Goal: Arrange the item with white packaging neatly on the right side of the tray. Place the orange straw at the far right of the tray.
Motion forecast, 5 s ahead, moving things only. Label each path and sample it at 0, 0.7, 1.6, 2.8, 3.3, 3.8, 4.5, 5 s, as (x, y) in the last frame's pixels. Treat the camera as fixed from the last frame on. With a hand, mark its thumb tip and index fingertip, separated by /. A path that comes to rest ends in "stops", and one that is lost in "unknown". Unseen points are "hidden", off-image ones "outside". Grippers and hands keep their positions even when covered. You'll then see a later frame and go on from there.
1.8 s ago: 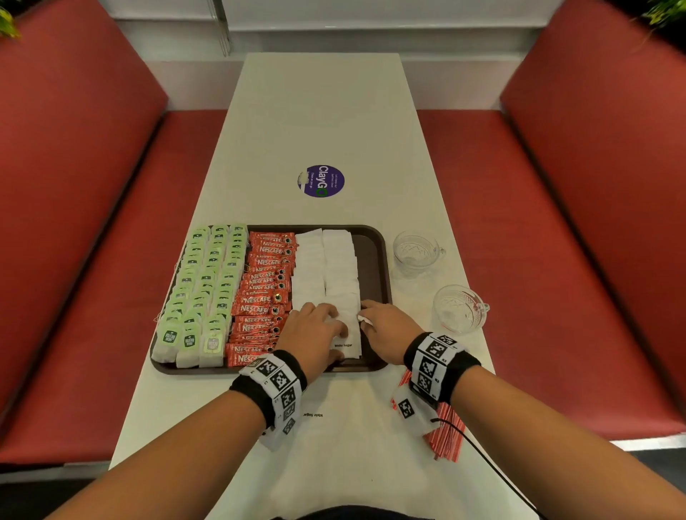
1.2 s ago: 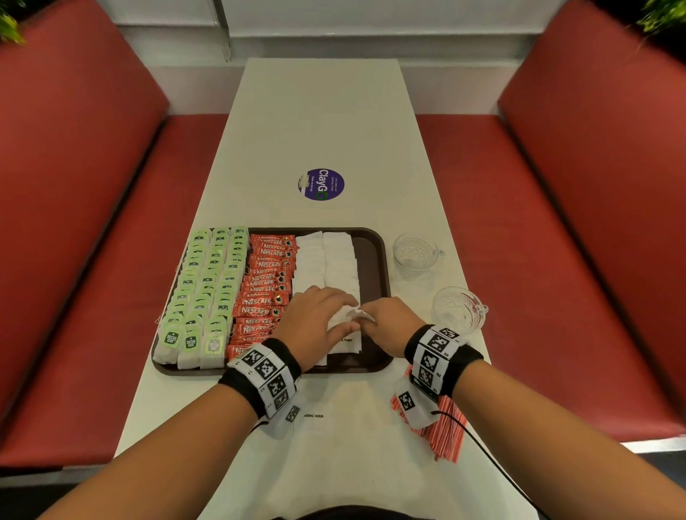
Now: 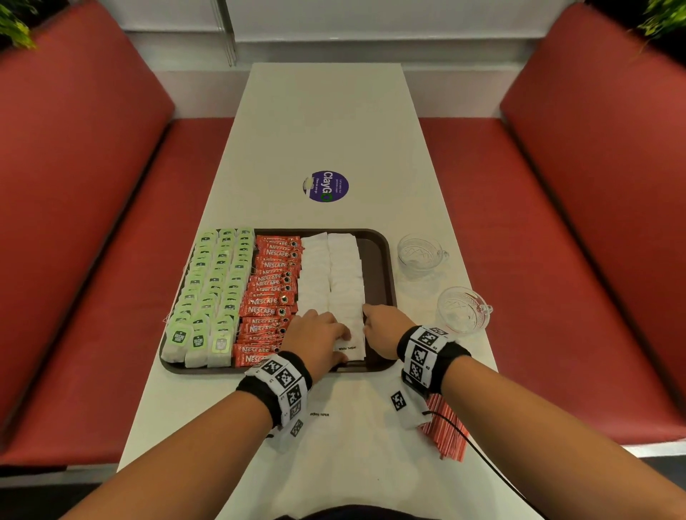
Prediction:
white sugar packet: (319, 407) (317, 407) (327, 332) hidden hidden hidden hidden hidden
bundle of orange straws: (439, 422) (439, 422) (392, 414) (430, 409) (445, 418) (442, 425) (430, 425) (430, 414)
bundle of orange straws: (452, 432) (452, 432) (452, 432) (458, 423) (450, 425) (422, 417) (406, 413) (406, 413)
left hand: (350, 351)/(350, 332) (317, 427)/(314, 392) (319, 332)/(331, 329) (425, 370)/(403, 352) (467, 402)/(430, 366) (415, 415)/(406, 397) (402, 403)/(392, 393) (401, 384)/(394, 376)
right hand: (366, 324)/(365, 324) (323, 412)/(326, 386) (380, 337)/(385, 325) (459, 373)/(433, 354) (458, 420)/(439, 353) (417, 425)/(430, 405) (413, 402)/(415, 399) (403, 378)/(406, 379)

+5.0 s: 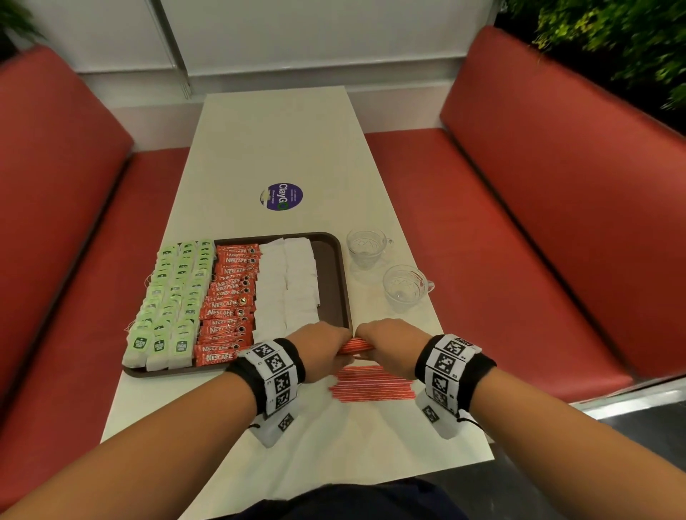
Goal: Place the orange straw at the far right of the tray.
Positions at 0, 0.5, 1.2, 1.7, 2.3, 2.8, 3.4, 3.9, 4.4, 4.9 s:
bundle of orange straws: (356, 346) (349, 308) (333, 282) (337, 289) (320, 330) (316, 268) (327, 267) (327, 267) (322, 262) (322, 262)
left hand: (355, 353)/(350, 349) (337, 316)/(335, 315) (302, 247)/(314, 260) (332, 257)/(320, 296) (340, 333)/(322, 326) (326, 272)/(307, 280) (335, 265)/(321, 264) (323, 261)/(312, 255) (317, 258)/(317, 262) (365, 410)/(353, 368)
right hand: (356, 348)/(359, 349) (365, 268)/(357, 291) (354, 261)/(356, 283) (339, 259)/(342, 287) (327, 295)/(343, 313) (347, 286)/(353, 299) (341, 316)/(344, 314) (340, 314)/(344, 314) (346, 322)/(352, 311) (390, 403)/(377, 353)

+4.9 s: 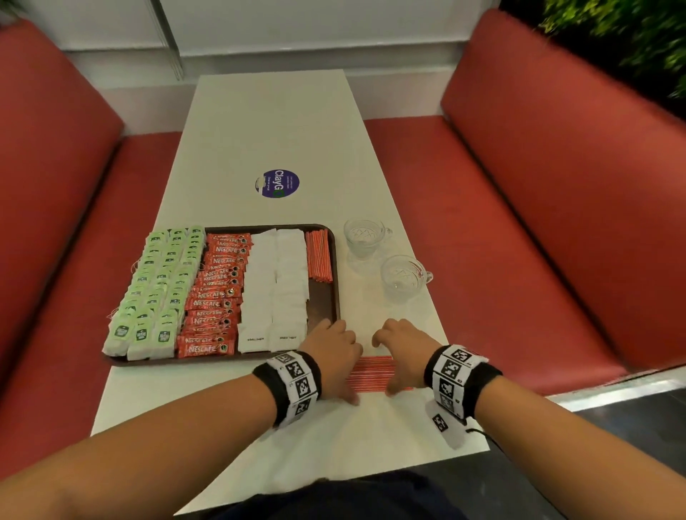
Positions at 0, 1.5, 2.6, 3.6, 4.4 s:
bundle of orange straws: (372, 374) (353, 327) (316, 282) (325, 285) (318, 314)
left hand: (361, 402)/(350, 359) (350, 333)/(340, 329) (307, 232)/(318, 258) (335, 287)/(322, 303) (324, 305)/(313, 308)
right hand: (387, 394)/(374, 344) (352, 330)/(354, 324) (319, 257)/(336, 284) (331, 266)/(344, 285) (337, 307)/(343, 299)

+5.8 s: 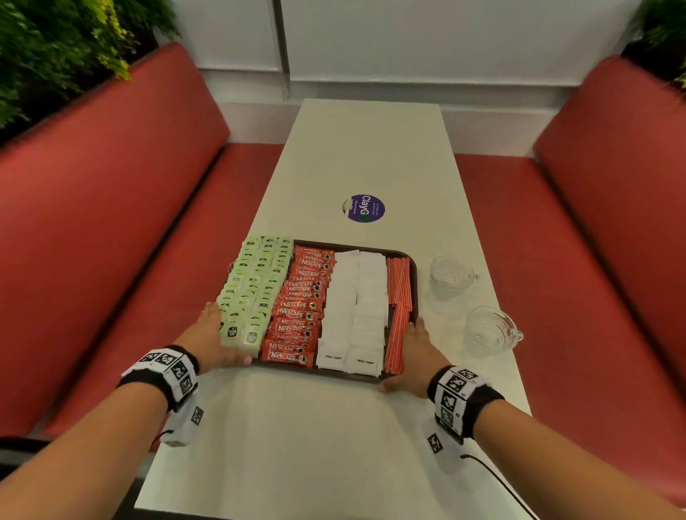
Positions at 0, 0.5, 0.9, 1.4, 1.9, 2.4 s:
brown tray of sachets: (318, 307) (321, 270) (318, 251) (324, 247) (317, 248) (317, 248)
clear glass cup: (451, 278) (451, 278) (451, 278) (451, 278) (455, 274) (441, 247)
clear glass cup: (491, 331) (491, 331) (491, 331) (491, 331) (489, 328) (458, 287)
left hand: (253, 363)/(220, 301) (268, 316)/(228, 267) (271, 294)/(232, 250) (287, 286)/(253, 232) (466, 299)/(445, 259) (442, 259)/(435, 224)
right hand: (375, 389)/(410, 319) (377, 332)/(411, 281) (373, 307)/(406, 259) (372, 303)/(398, 270) (493, 354)/(495, 293) (458, 306)/(469, 267)

